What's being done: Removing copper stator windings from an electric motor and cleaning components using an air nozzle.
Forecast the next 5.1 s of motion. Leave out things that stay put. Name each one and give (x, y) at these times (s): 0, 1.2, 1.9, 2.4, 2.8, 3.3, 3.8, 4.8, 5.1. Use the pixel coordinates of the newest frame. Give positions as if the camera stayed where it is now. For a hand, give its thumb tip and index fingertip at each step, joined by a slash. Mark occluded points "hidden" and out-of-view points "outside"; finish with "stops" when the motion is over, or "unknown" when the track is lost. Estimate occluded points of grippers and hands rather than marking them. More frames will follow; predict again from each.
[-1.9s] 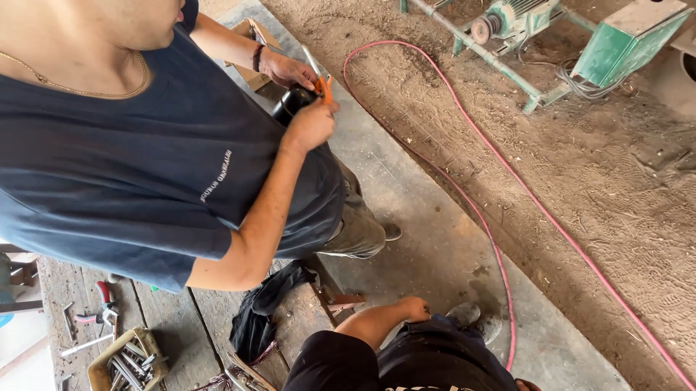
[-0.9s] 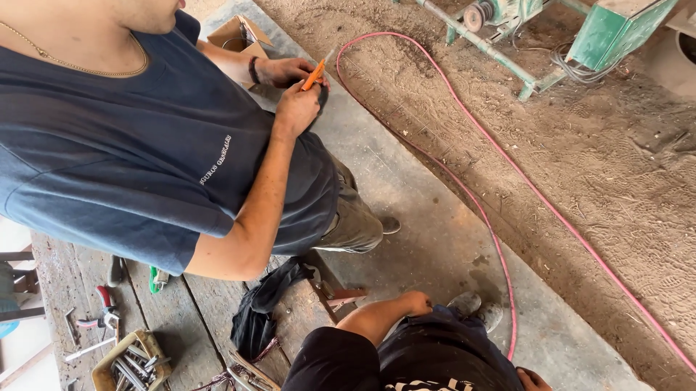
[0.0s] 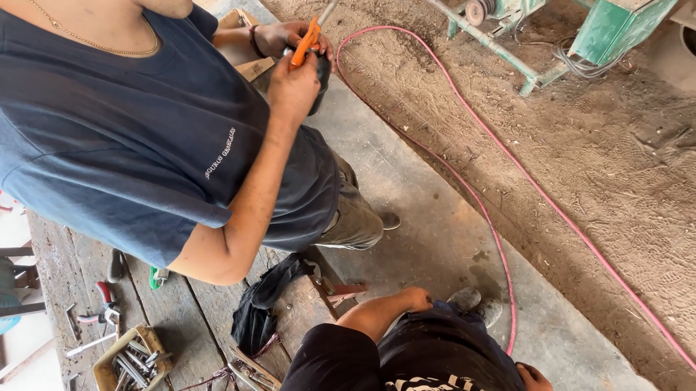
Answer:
left hand: (433, 307)/(431, 303) (434, 307)/(432, 304) (435, 307)/(433, 309) (436, 304)/(434, 305) (399, 242)/(404, 238) (429, 276)/(429, 267) (425, 273)/(426, 265) (249, 284)/(242, 268) (239, 331)/(229, 321)
right hand: (517, 361)/(512, 367) (518, 362)/(513, 367) (513, 361)/(510, 362) (517, 361)/(511, 361) (540, 372)/(510, 367) outside/(519, 375) (499, 329)/(493, 326) (493, 330)/(492, 330) (490, 338)/(494, 337)

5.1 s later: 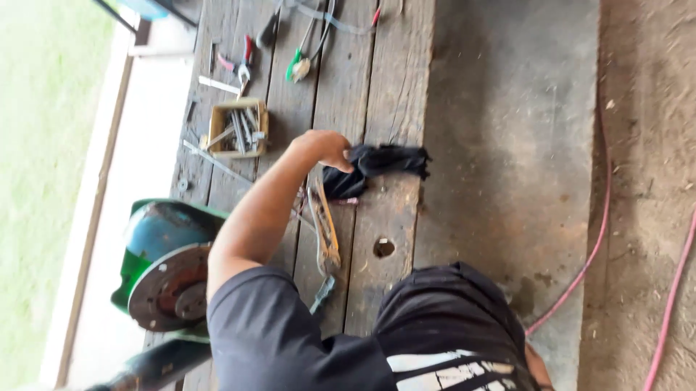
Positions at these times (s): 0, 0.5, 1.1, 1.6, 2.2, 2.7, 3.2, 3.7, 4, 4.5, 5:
bundle of copper wire: (308, 199) (285, 191) (297, 190) (334, 90) outside outside outside outside outside outside outside
black rag: (370, 166) (370, 166) (370, 166) (382, 147) (443, 161) stops
left hand: (348, 170)/(342, 153) (285, 186)/(290, 178) (286, 194)/(295, 185) (300, 96)/(305, 81) (613, 315)/(636, 309) outside outside/(633, 389) outside outside outside outside
right hand: (509, 340)/(509, 340) (524, 309)/(525, 313) (517, 311)/(515, 315) (517, 322)/(518, 322) outside/(676, 369) outside outside outside outside outside outside

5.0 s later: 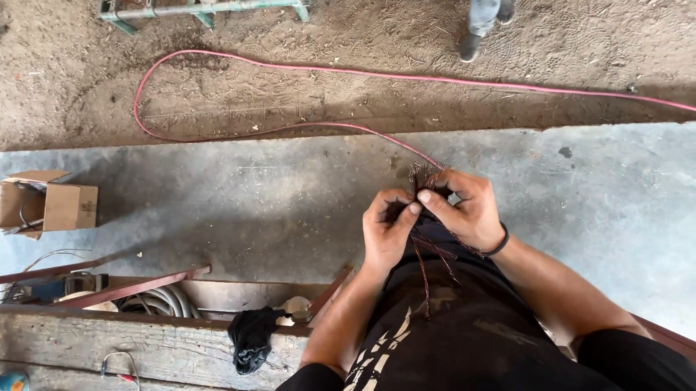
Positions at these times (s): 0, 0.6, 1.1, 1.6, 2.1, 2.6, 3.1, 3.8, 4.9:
bundle of copper wire: (419, 204) (416, 206) (418, 208) (418, 208) (417, 209) (407, 209) stops
left hand: (416, 205)/(410, 200) (413, 200)/(406, 205) (418, 205)/(415, 215) (417, 202)/(418, 208) (418, 202)/(418, 202) (406, 204)/(400, 210) (407, 204)/(400, 214) (404, 203)/(404, 214) (409, 203)/(402, 208)
right hand: (424, 194)/(437, 197) (425, 192)/(427, 199) (426, 192)/(425, 196) (439, 182)/(439, 195) (454, 171)/(438, 186) (420, 214)/(417, 190) (411, 205)/(409, 200) (423, 195)/(422, 188) (421, 194)/(419, 180)

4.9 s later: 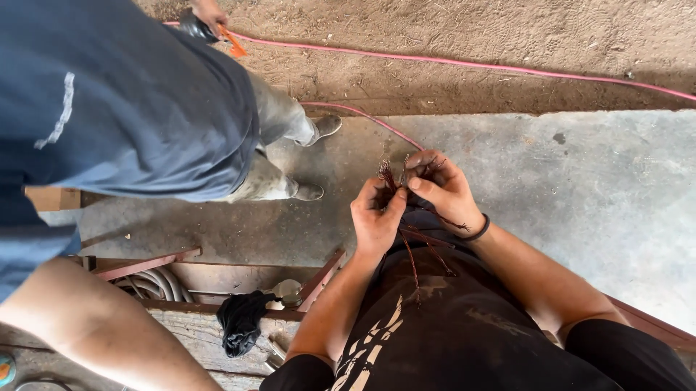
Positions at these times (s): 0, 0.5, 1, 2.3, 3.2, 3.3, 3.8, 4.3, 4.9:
bundle of copper wire: (400, 195) (397, 195) (396, 194) (381, 188) (353, 195) (356, 195) (393, 194) (413, 190) (379, 201)
left hand: (400, 189)/(393, 194) (399, 186)/(393, 192) (393, 184)/(395, 185) (393, 171)/(394, 180) (356, 188)/(349, 199) (360, 188)/(352, 201) (402, 189)/(397, 194) (423, 179)/(411, 184) (395, 194)/(378, 200)
right hand: (413, 180)/(411, 165) (403, 181)/(400, 180) (405, 183)/(405, 181) (407, 183)/(397, 170) (374, 200)/(374, 191) (379, 198)/(379, 192) (418, 189)/(422, 197) (442, 202)/(445, 195) (420, 229)/(422, 216)

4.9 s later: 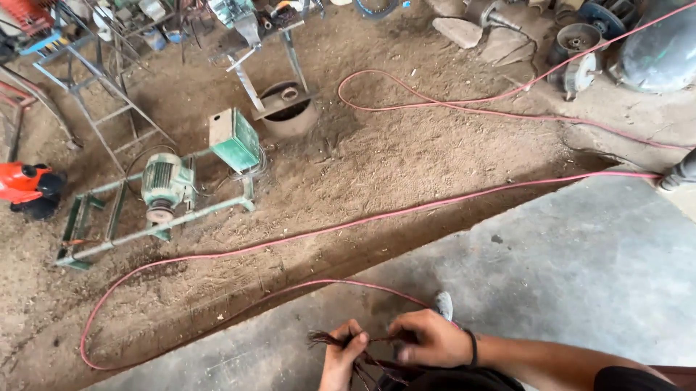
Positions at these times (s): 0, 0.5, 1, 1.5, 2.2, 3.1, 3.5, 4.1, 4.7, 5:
bundle of copper wire: (357, 346) (368, 347) (368, 332) (368, 317) (360, 342) (376, 327) (379, 337) stops
left hand: (368, 335)/(358, 347) (375, 334)/(371, 343) unknown
right hand: (396, 355)/(395, 344) (406, 341)/(417, 359) (421, 315)/(444, 335) (409, 314)/(414, 343) (404, 339)/(400, 340) (384, 300)/(396, 307) (387, 301)/(390, 301) (389, 313)/(392, 308) (390, 310)/(395, 305) (392, 307)/(396, 301)

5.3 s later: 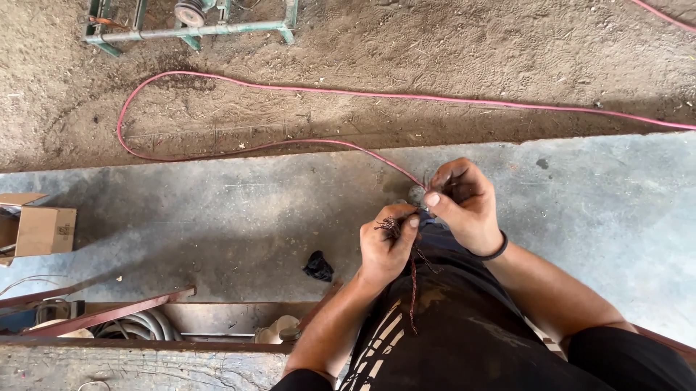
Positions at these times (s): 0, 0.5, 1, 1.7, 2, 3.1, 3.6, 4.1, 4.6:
left hand: (412, 217)/(415, 211) (411, 217)/(413, 211) (409, 216)/(412, 215) (407, 215)/(409, 213) (411, 216)/(411, 216) (400, 225)/(393, 212) (414, 223)/(405, 216) (402, 213)/(392, 209) (402, 212)/(398, 203)
right hand: (428, 194)/(438, 185) (425, 185)/(430, 181) (420, 191)/(429, 186) (415, 193)/(429, 184) (420, 190)/(429, 184) (423, 206)/(419, 192) (423, 217)/(420, 215) (405, 203)/(408, 204) (409, 197)/(412, 201)

